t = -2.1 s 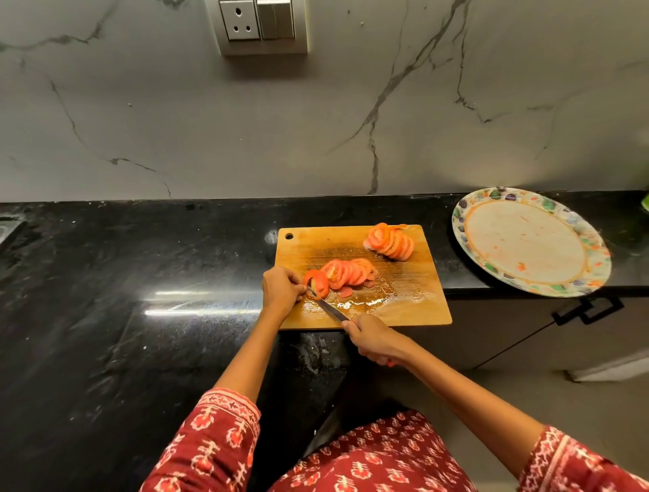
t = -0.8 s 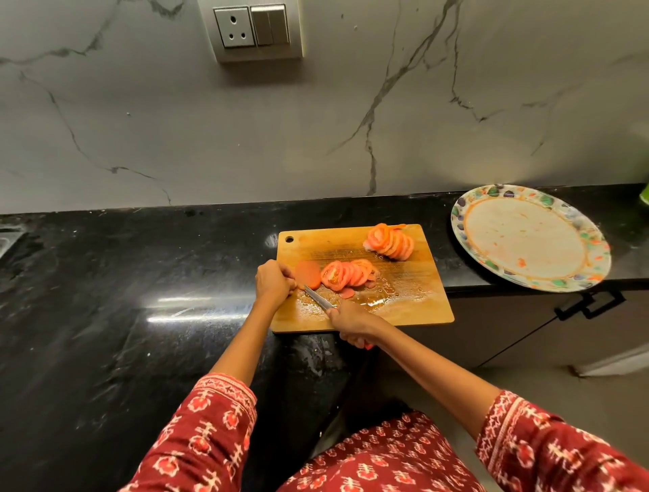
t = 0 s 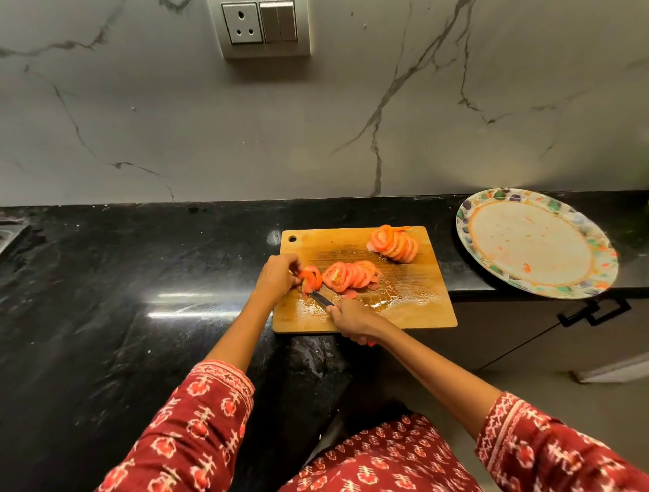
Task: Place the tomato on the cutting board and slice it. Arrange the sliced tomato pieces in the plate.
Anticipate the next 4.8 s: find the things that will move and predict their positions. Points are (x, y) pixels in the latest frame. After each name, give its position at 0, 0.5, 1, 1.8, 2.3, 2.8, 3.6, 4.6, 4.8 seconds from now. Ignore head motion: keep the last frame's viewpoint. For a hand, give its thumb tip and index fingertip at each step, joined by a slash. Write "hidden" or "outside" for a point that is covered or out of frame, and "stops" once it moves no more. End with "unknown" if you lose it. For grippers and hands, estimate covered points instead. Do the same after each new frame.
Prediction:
knife with red handle: (331, 306) (333, 311) (374, 268) (398, 230) (455, 251) (444, 249) stops
tomato end piece: (308, 279) (306, 275) (308, 277) (339, 257) stops
bunch of tomato slices: (351, 276) (351, 276) (348, 276) (364, 251) stops
tomato slice: hidden hidden hidden hidden hidden hidden (386, 243) (347, 225) (362, 228)
left hand: (293, 281)/(297, 275) (293, 264)/(295, 259) (320, 295)/(302, 277) (353, 279)/(340, 244) (351, 273)/(341, 250) (350, 286)/(346, 279) (392, 240)/(388, 234) (347, 226)/(340, 223) (360, 228)/(359, 226)
right hand: (328, 306)/(340, 328) (334, 310)/(346, 331) (369, 285)/(383, 294) (394, 251)/(400, 251) (453, 265)/(458, 264) (415, 239)/(419, 237) (420, 230)/(414, 229) (383, 232)/(381, 226) (392, 226)/(390, 221)

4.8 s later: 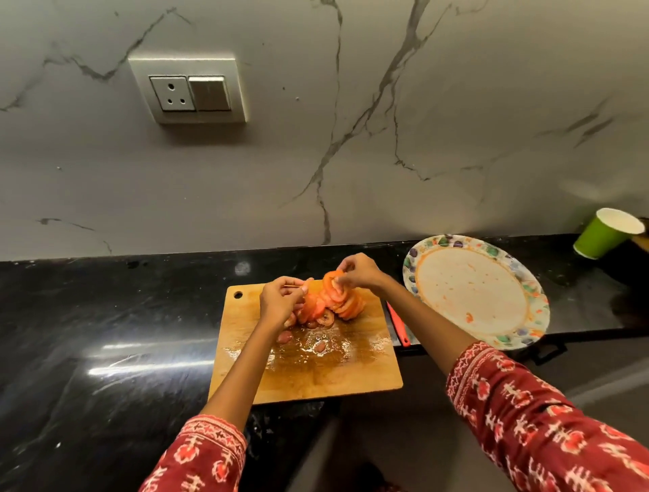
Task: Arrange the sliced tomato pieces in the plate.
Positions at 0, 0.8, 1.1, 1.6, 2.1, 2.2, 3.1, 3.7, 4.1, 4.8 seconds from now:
tomato slice: (334, 284) (529, 284) (536, 287) (523, 292) (520, 292) (519, 294) (525, 278) stops
tomato slice: (306, 286) (462, 285) (483, 286) (520, 287) (512, 290) (512, 293) (520, 277) stops
left hand: (304, 286)/(303, 284) (465, 273)/(470, 273) (492, 273)/(492, 273) (530, 271)/(529, 268) (518, 303)/(506, 271) (517, 301)/(505, 272) (535, 282)/(517, 267) (525, 282)/(508, 265) (457, 268)/(450, 258) (283, 293)/(278, 283)
right hand: (339, 280)/(337, 276) (539, 285)/(538, 287) (546, 284)/(547, 288) (550, 278)/(552, 291) (530, 281)/(519, 277) (527, 284)/(519, 282) (534, 271)/(532, 269) (551, 262)/(541, 261) (505, 254)/(499, 253) (349, 270)/(350, 265)

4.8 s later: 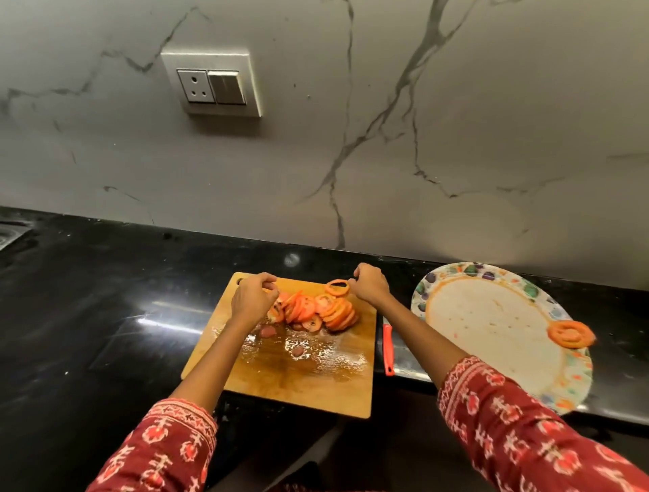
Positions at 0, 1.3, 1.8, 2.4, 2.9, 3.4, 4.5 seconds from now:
thin tomato ring: hidden (245, 286) (272, 270) (465, 308) (525, 328) (558, 321) (569, 330)
thin tomato slice: hidden hidden (294, 275) (545, 309) (568, 331) stops
left hand: (275, 289)/(274, 278) (241, 282)/(240, 282) (265, 266)/(265, 267) (458, 299)/(460, 301) (520, 315)/(519, 315) (553, 306)/(551, 307) (579, 343)/(565, 311)
right hand: (351, 280)/(355, 275) (273, 286)/(283, 282) (295, 273)/(297, 269) (554, 311)/(562, 316) (579, 328)/(580, 330) (573, 312)/(574, 313) (573, 338)/(576, 300)

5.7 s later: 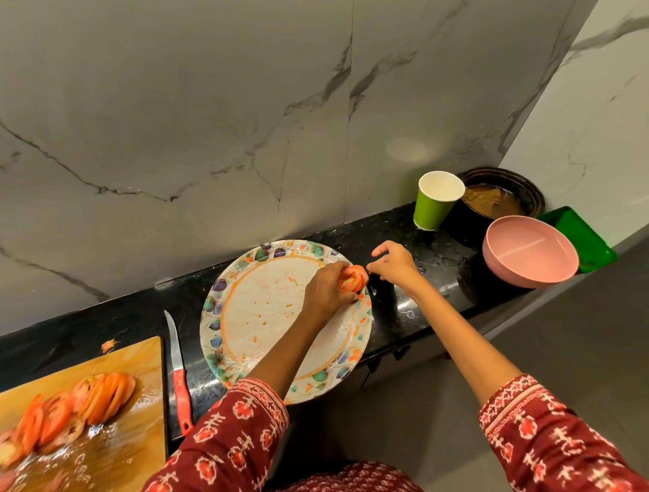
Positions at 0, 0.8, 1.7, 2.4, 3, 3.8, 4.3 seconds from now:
tomato slice: hidden hidden hidden hidden hidden (29, 425) (39, 414)
left hand: (362, 292)/(347, 261) (357, 294)/(342, 262) (347, 300)/(327, 261) (114, 378)/(114, 360) outside (8, 420)/(35, 384) (20, 408)/(29, 399)
right hand: (368, 268)/(373, 256) (353, 290)/(345, 252) (364, 269)/(362, 240) (174, 360)/(174, 339) (23, 415)/(31, 396) (35, 423)/(36, 412) (45, 400)/(43, 399)

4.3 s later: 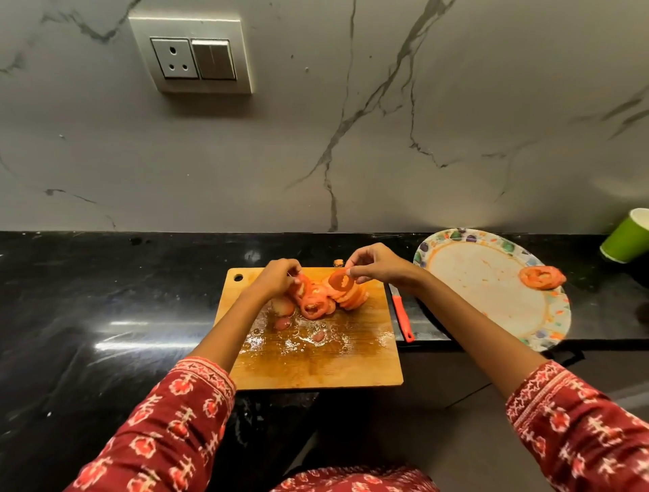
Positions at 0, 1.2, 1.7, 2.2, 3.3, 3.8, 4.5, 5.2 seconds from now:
tomato slice: (341, 280) (549, 272) (541, 278) (552, 280) (531, 281) stops
small tomato slice: (298, 284) (500, 277) (513, 279) (550, 266) (516, 268) (521, 268) (544, 274) (538, 273)
left hand: (296, 279)/(300, 276) (487, 270)/(492, 271) (497, 269)/(504, 271) (538, 255)/(542, 252) (517, 278)/(504, 257) (523, 279)/(510, 257) (542, 286)/(529, 259) (538, 293)/(521, 254)
right hand: (345, 273)/(344, 271) (557, 268)/(563, 262) (557, 273)/(558, 272) (547, 263)/(547, 258) (533, 288)/(519, 262) (531, 280)/(524, 249) (556, 289)/(555, 258) (556, 277)/(558, 251)

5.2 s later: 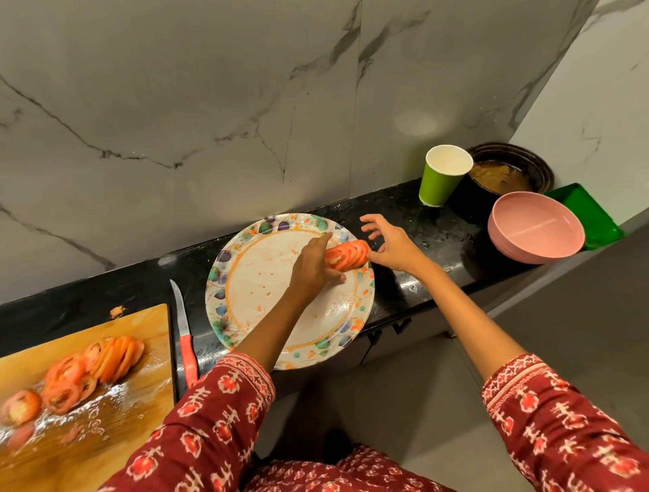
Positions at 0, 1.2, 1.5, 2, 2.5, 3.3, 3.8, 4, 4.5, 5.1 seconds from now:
small tomato ring: hidden hidden hidden hidden hidden outside (15, 401) (38, 394) (129, 350) (265, 286)
thin tomato ring: hidden hidden hidden hidden hidden hidden (110, 350) (101, 361) (164, 334) (330, 255)
left hand: (348, 275)/(329, 232) (47, 368)/(44, 355) (9, 391)/(6, 378) (21, 380)/(23, 364) (27, 389)/(29, 375) outside (3, 401)/(7, 396) (22, 395)/(26, 385) (118, 349)/(119, 343) (257, 282)/(259, 278)
right hand: (362, 251)/(362, 220) (126, 330)/(114, 319) (107, 356)/(118, 342) (100, 361)/(116, 351) (92, 356)/(89, 358) (103, 347)/(115, 333) (113, 347)/(114, 343) (107, 347)/(104, 347) (177, 316)/(171, 326) (336, 243)/(336, 246)

